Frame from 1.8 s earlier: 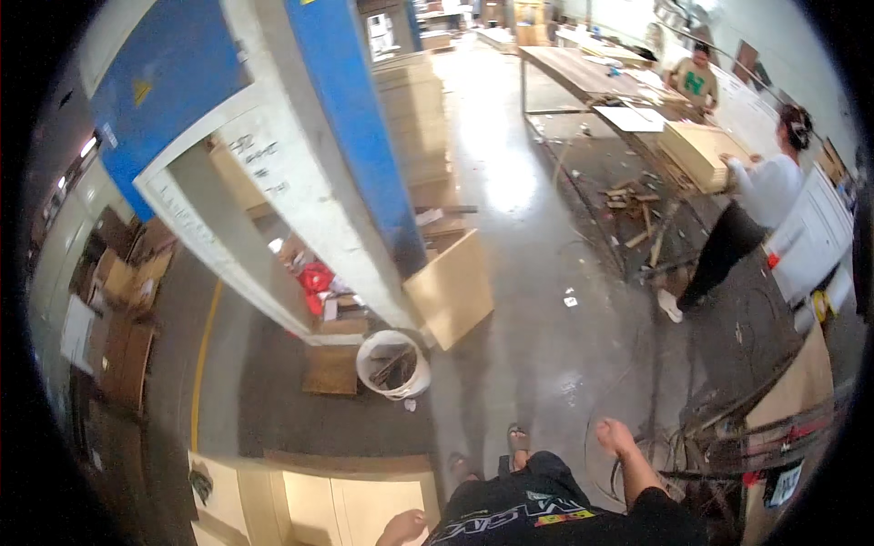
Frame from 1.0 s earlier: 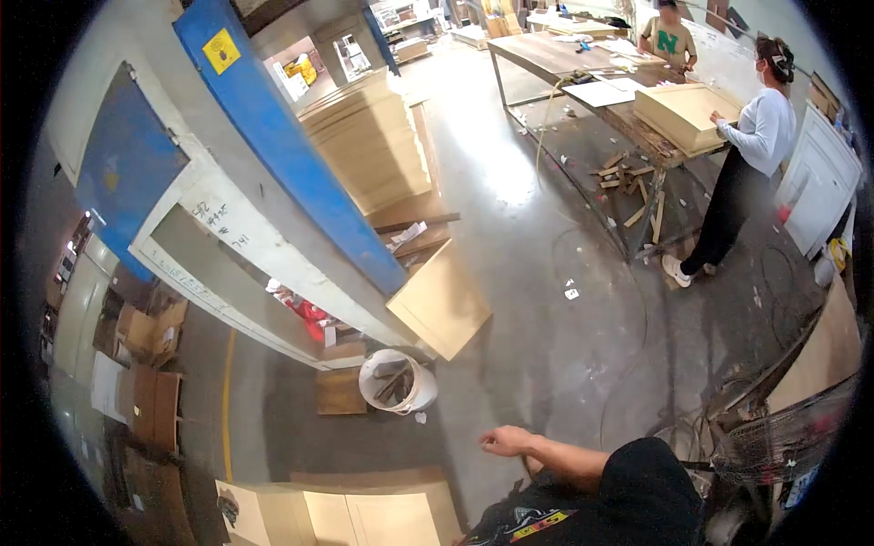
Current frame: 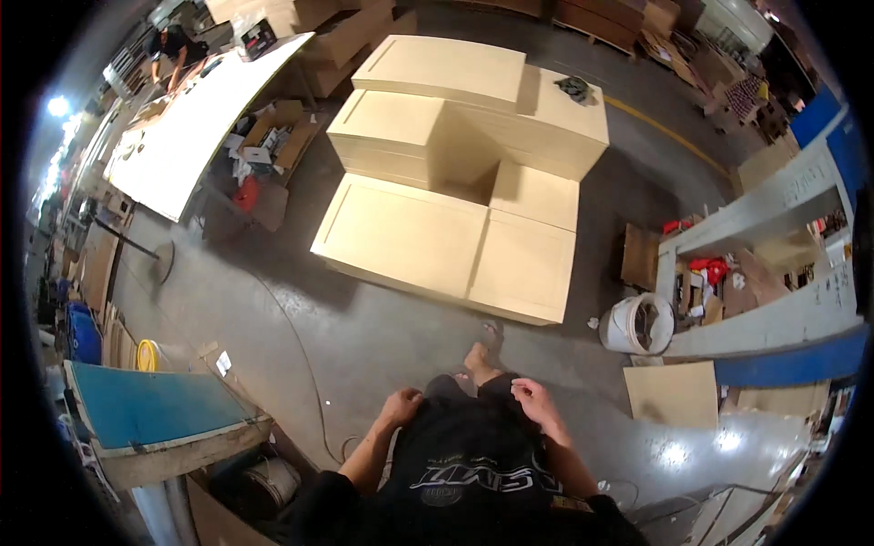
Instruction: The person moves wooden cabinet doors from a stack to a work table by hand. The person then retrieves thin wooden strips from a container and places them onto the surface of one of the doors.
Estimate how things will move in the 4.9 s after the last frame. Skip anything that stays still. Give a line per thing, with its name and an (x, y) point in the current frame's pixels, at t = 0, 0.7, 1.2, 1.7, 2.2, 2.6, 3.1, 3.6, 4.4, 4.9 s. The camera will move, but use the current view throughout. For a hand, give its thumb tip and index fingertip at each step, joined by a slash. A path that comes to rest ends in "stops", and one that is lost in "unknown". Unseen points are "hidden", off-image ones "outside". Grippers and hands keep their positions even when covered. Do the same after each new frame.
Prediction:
bunch of pale wooden cabinet doors: (441, 68) (441, 68) (441, 68) (446, 74) (441, 77) (448, 74) (428, 96) (407, 133) (394, 196) (387, 268)
left hand: (421, 394)/(419, 393) (371, 337)/(372, 342) (350, 292)/(350, 293) (347, 96)/(347, 99) (356, 80)/(357, 91) (365, 76)/(367, 86) (335, 90)/(341, 101) (312, 157)/(316, 169) (278, 181)/(284, 188) (289, 235)/(297, 248)
right hand: (516, 387)/(515, 381) (470, 262)/(469, 264) (499, 183)/(502, 189) (534, 121)/(545, 129) (530, 113)/(533, 125) (529, 114)/(540, 125) (498, 122)/(506, 132) (518, 133)/(520, 141) (492, 173)/(493, 189) (500, 319)/(507, 308)

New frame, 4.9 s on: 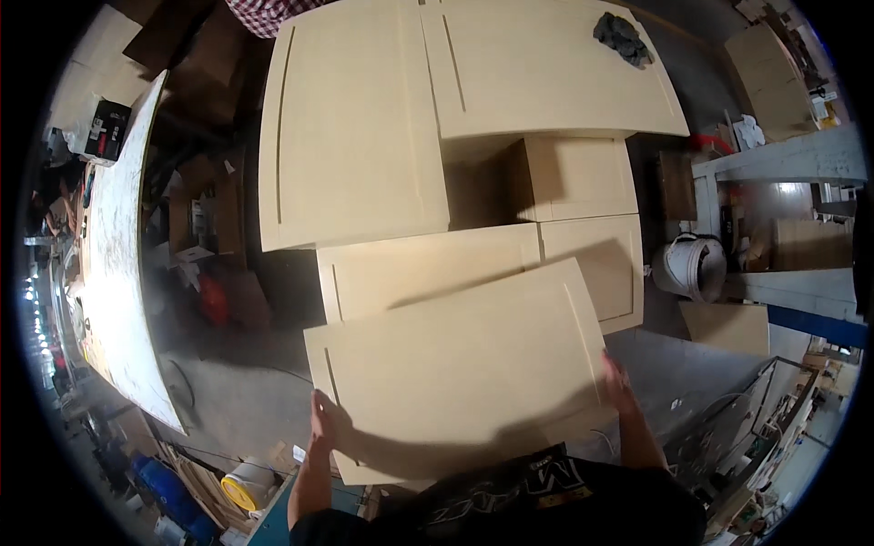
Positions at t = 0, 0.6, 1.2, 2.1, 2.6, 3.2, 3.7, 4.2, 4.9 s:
bunch of pale wooden cabinet doors: (457, 375) (427, 310) (423, 314) (470, 365) (646, 393) (730, 424) (739, 441) (780, 426) (794, 405)
left hand: (311, 393)/(329, 395) (303, 341)/(310, 341) (310, 326)/(332, 337) (323, 387)/(339, 379) (574, 381)/(552, 355) (766, 349)/(751, 344) (779, 383)/(769, 381) (800, 363)/(792, 366) (811, 359)/(805, 363)
right hand: (602, 372)/(602, 355) (555, 313)/(559, 307) (547, 297)/(539, 296) (587, 330)/(576, 328) (694, 420)/(685, 402) (682, 488)/(682, 472) (680, 505)/(679, 496) (748, 490)/(745, 486) (776, 448)/(771, 444)

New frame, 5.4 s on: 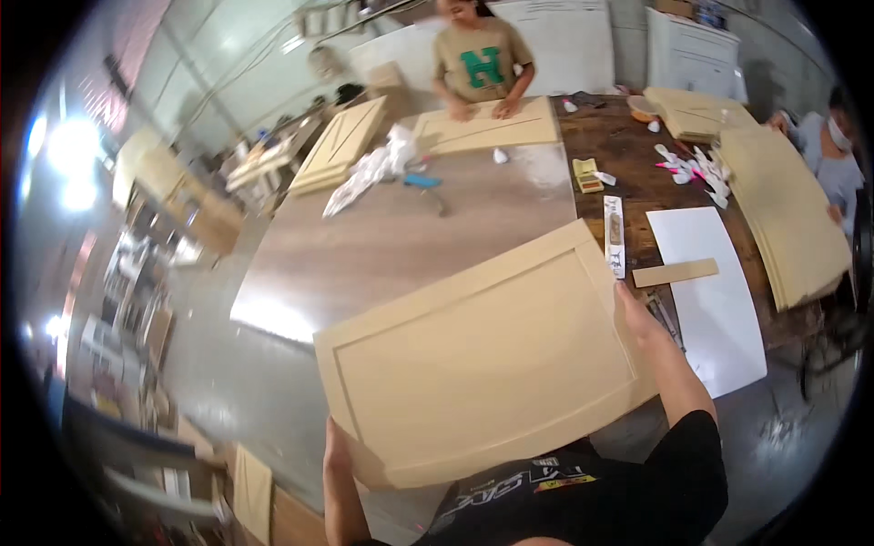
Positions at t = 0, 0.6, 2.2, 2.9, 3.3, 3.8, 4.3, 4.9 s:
bunch of pale wooden cabinet doors: (481, 358) (456, 301) (470, 299) (590, 358) hidden hidden hidden hidden
left hand: (338, 408)/(356, 401) (330, 291)/(331, 293) (351, 325)/(347, 319) (609, 495)/(606, 495) (725, 508)/(719, 505) (782, 489)/(778, 484) (785, 446)/(783, 444) unknown
right hand: (622, 284)/(610, 288) (602, 269)/(607, 274) (607, 328)/(610, 328) (648, 509)/(643, 504) outside outside unknown

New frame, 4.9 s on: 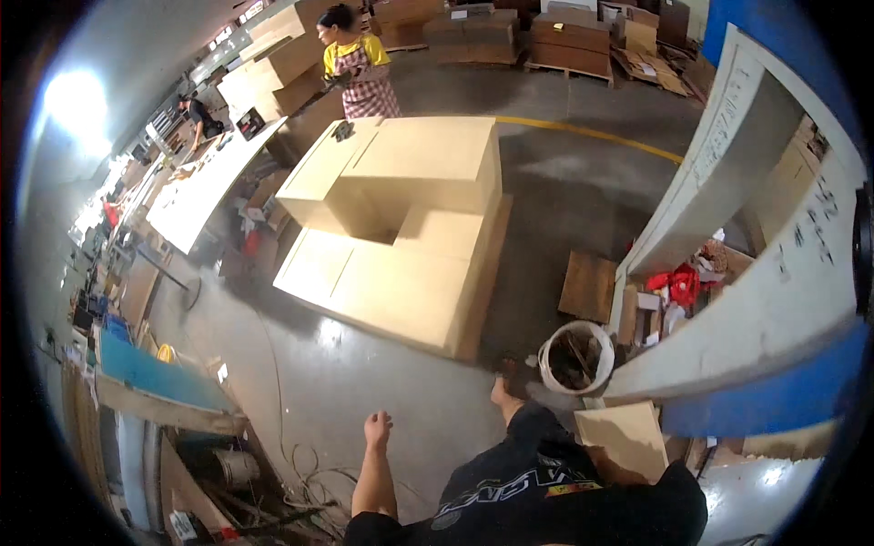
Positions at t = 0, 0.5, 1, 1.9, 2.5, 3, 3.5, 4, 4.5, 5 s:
bunch of pale wooden cabinet doors: (423, 147) (423, 147) (423, 147) (423, 140) (447, 145) (472, 126) (475, 135) (469, 179) (470, 324) (482, 470)
left hand: (396, 416)/(400, 418) (443, 292)/(437, 300) (441, 174)/(429, 190) (461, 175)/(463, 185) (483, 180)/(495, 186) (442, 158)/(435, 167) (423, 167)/(432, 178) (465, 258)/(465, 258) (584, 383)/(568, 380) (619, 458)/(601, 462)
right hand: (596, 436)/(591, 433) (571, 250)/(569, 255) (567, 198)/(567, 203) (480, 135)/(484, 142) (526, 144)/(527, 161) (539, 117)/(535, 131) unknown

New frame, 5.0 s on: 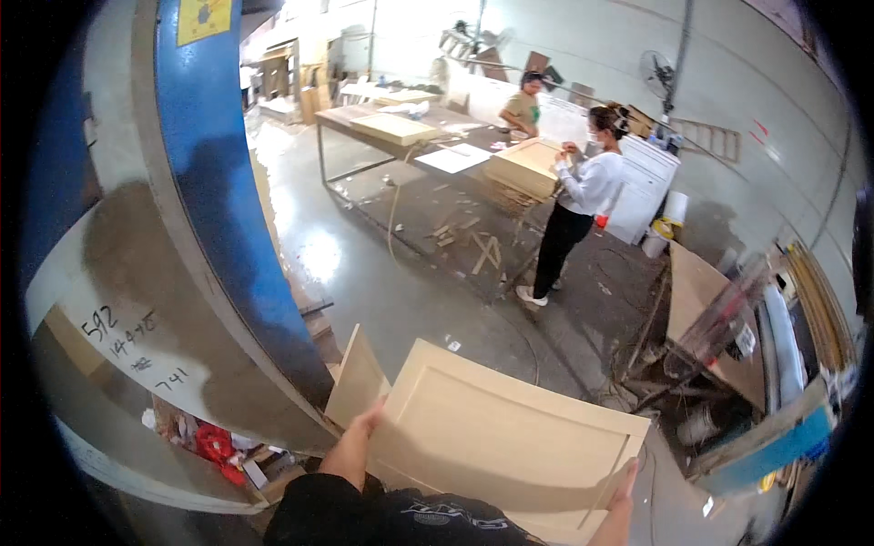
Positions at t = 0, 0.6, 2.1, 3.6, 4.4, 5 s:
bunch of pale wooden cabinet doors: (503, 444) (478, 283) (379, 127) (396, 116) (395, 108) (390, 93)
left hand: (390, 389)/(403, 396) (373, 284)/(383, 288) (331, 126)/(339, 132) (359, 110)/(360, 117) (354, 107)/(354, 106) (353, 79)/(356, 79)
right hand: (634, 458)/(614, 453) (586, 274)/(578, 284) (436, 118)/(430, 126) (426, 123)/(424, 128) (414, 126)/(419, 129) (442, 98)/(449, 100)

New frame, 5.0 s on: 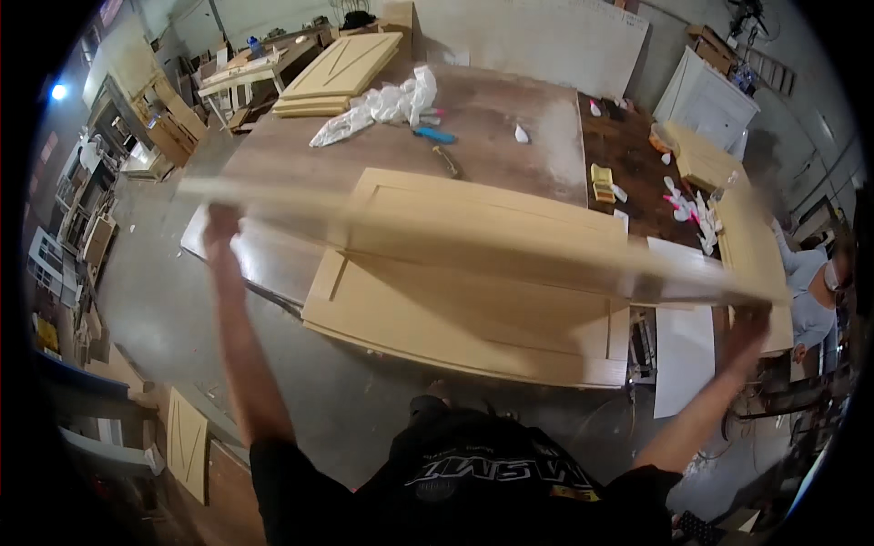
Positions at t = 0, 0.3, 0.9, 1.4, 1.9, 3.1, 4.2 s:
bunch of pale wooden cabinet doors: (478, 253) (506, 210) (515, 284) (528, 284) (485, 281) (492, 274) (611, 353)
left hand: (219, 222)/(227, 203) (315, 201)/(330, 205) (340, 273)/(332, 260) (316, 293)/(313, 278) (320, 292)/(318, 295) (303, 293)/(304, 286) (591, 516)/(597, 502)
right hand: (746, 305)/(745, 286) (670, 271)/(664, 265) (616, 330)/(637, 306) (621, 365)/(633, 344) (628, 361)/(630, 347) (623, 347)/(623, 347) (635, 526)/(621, 529)

